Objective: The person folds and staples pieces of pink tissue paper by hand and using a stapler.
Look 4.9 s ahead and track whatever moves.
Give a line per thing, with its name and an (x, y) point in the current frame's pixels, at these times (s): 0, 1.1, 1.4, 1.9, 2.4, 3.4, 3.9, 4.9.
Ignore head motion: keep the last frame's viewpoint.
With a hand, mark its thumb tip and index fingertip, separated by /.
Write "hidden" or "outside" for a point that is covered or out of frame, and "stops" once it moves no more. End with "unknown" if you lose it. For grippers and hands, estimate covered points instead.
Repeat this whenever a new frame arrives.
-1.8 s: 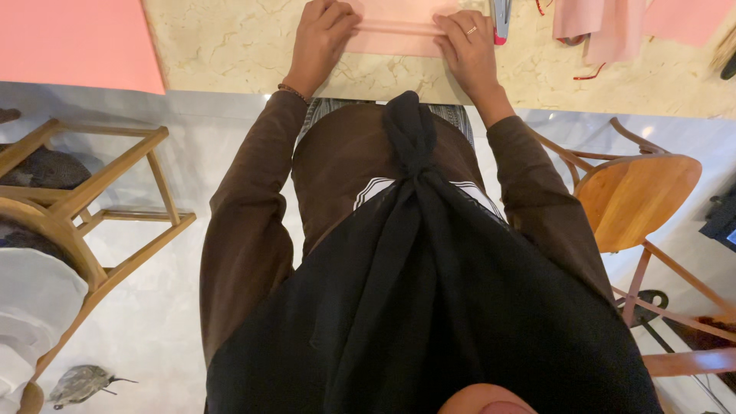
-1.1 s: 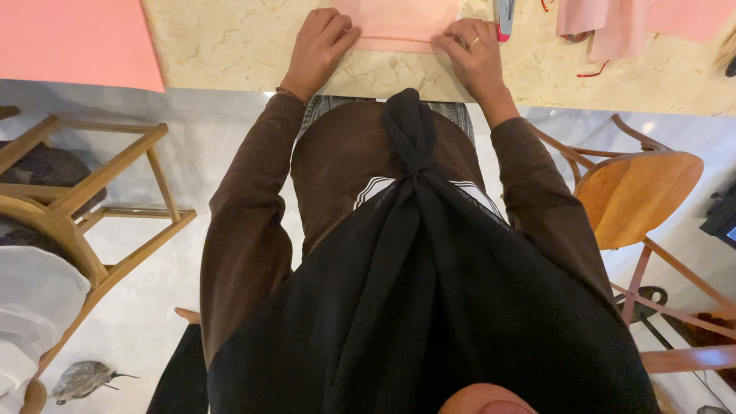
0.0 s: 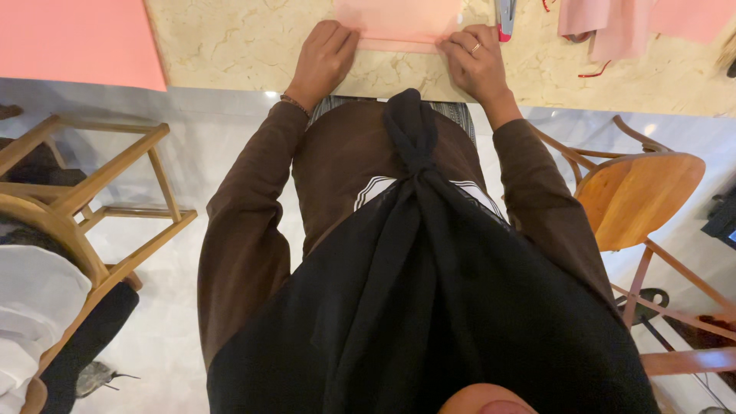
left hand: (356, 34)/(363, 36) (363, 21)/(365, 22) (364, 22)/(365, 23) (361, 21)/(363, 23) (357, 24)/(357, 28) (351, 26)/(360, 25) (353, 24)/(357, 22) (422, 76)/(383, 14)
right hand: (442, 41)/(437, 44) (434, 29)/(436, 12) (435, 31)/(440, 24) (440, 33)/(436, 24) (449, 30)/(437, 24) (448, 23)/(437, 16) (451, 28)/(441, 22) (425, 29)/(407, 25)

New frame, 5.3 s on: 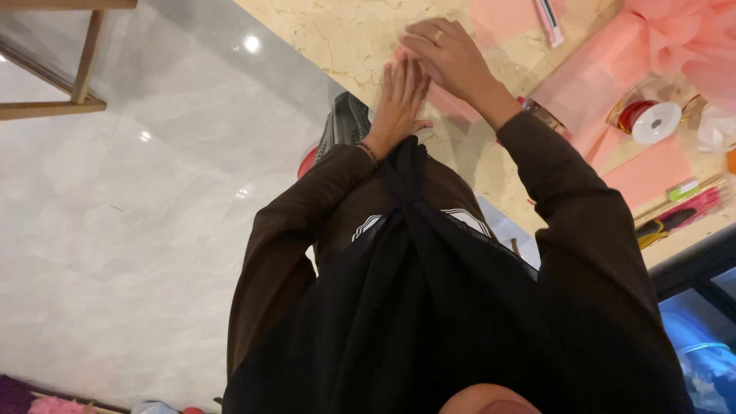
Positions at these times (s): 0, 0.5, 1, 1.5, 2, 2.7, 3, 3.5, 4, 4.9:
pink tissue paper sheet: (439, 92) (444, 86) (445, 84) (445, 85) (445, 83) (458, 75) (468, 69) (557, 111) (550, 123) (600, 182)
small pink and grey stapler: (541, 114) (541, 114) (541, 114) (541, 114) (541, 114) (541, 114) (541, 114) (541, 114) (541, 114) (530, 134)
left hand: (447, 131)/(440, 65) (448, 128)/(445, 58) (450, 126)/(446, 56) (451, 124)/(445, 56) (450, 125)/(444, 58) (426, 51)/(415, 7) (514, 40)/(484, 42) (610, 90)/(596, 94) (601, 108)/(547, 116) (627, 177)/(611, 176)
right hand: (412, 55)/(401, 47) (398, 50)/(401, 51) (399, 55)/(394, 58) (398, 64)/(396, 63) (403, 57)/(403, 59) unknown

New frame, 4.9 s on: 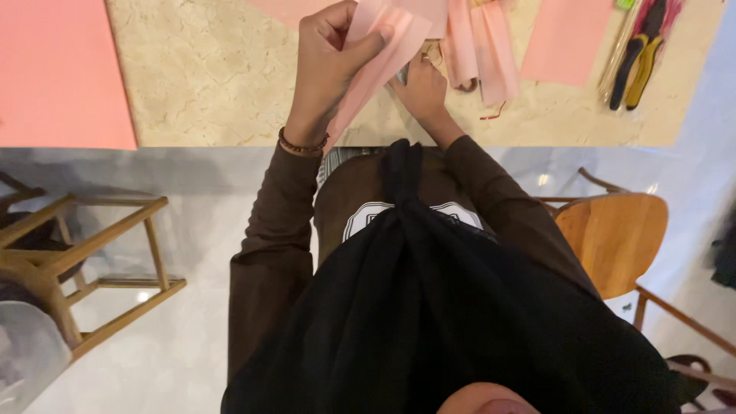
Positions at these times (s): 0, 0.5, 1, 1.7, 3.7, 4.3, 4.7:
pink tissue paper sheet: (379, 55) (378, 101) (408, 62) (405, 56) (394, 62) (286, 61) (185, 50)
small pink and grey stapler: (404, 74) (453, 74) (479, 64) (456, 57) (399, 93) stops
left hand: (388, 34)/(385, 44) (407, 84)/(362, 95) (422, 82)/(377, 74) (408, 78)/(370, 74) (336, 85)/(343, 78) (279, 61)/(254, 35) (175, 19)/(112, 11)
right hand: (383, 73)/(410, 58) (466, 94)/(440, 63) (456, 103)/(456, 61) (429, 90)/(440, 64) outside (258, 8)/(264, 17) outside

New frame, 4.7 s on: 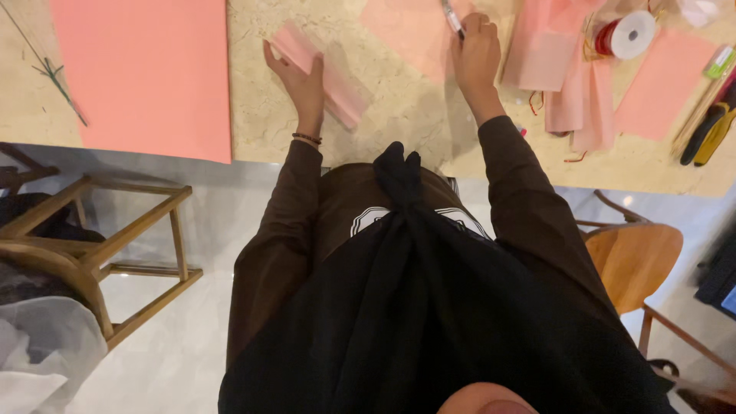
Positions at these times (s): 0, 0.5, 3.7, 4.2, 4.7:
pink tissue paper sheet: (322, 76) (306, 62) stops
pink tissue paper sheet: (409, 31) (413, 44) hidden hidden (400, 76)
slim craft knife: (453, 21) (496, 66) stops
left hand: (321, 46)/(258, 30) (385, 30)/outside unknown
right hand: (458, 25)/(463, 16) (418, 63)/(446, 24) unknown

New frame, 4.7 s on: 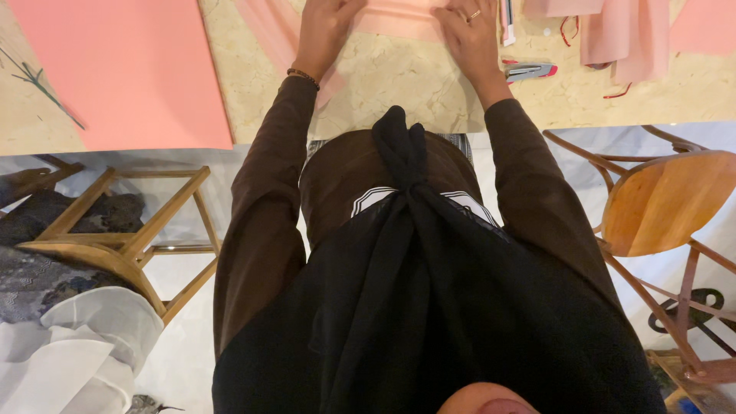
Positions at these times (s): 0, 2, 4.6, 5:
right hand: (439, 4)/(426, 6) (436, 23)/(435, 21) unknown

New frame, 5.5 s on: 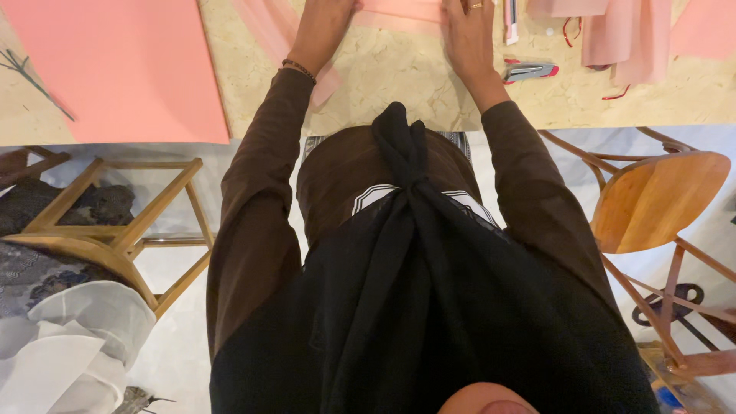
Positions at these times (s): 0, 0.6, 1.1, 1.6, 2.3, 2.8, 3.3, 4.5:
pink tissue paper sheet: (399, 14) (408, 10) outside stops
right hand: (448, 1)/outside (462, 0)/outside (450, 6)/outside (460, 1)/outside outside (336, 0)/(334, 0) outside/(331, 1) outside

